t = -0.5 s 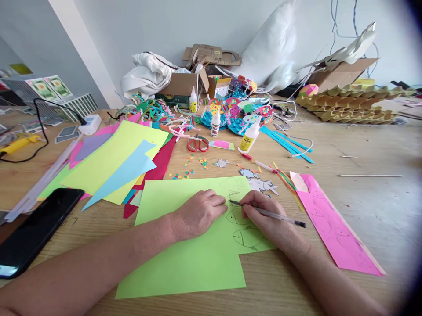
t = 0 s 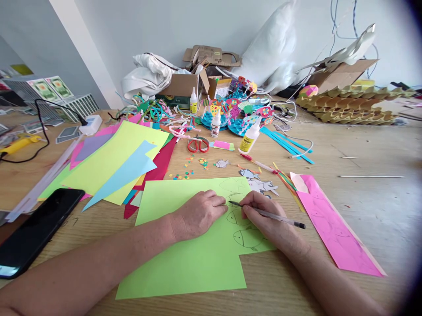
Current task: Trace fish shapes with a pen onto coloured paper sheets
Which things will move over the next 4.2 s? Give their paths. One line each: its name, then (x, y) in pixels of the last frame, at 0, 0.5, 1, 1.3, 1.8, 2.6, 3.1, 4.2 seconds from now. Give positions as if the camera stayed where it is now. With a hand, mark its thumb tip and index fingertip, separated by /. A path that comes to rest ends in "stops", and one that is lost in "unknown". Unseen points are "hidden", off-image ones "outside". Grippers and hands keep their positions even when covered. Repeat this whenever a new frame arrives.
clear pen with black ends: (267, 214) (267, 214) (268, 215) (268, 215) (267, 214) (268, 214) (267, 214) (280, 212)
right hand: (246, 208)/(243, 209) (246, 208)/(243, 209) (246, 209)/(244, 210) (246, 208)/(243, 209) (245, 208)/(243, 210) (246, 209)/(243, 210) (246, 209)/(243, 210) (254, 205)/(252, 207)

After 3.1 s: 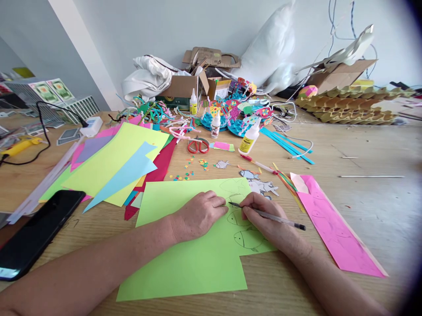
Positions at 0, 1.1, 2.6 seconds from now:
clear pen with black ends: (267, 215) (280, 212) (368, 314)
left hand: (221, 213)/(226, 214) (216, 212)/(225, 214) (212, 210)/(220, 217)
right hand: (247, 210)/(244, 211) (255, 206)/(252, 208) (304, 265)/(300, 271)

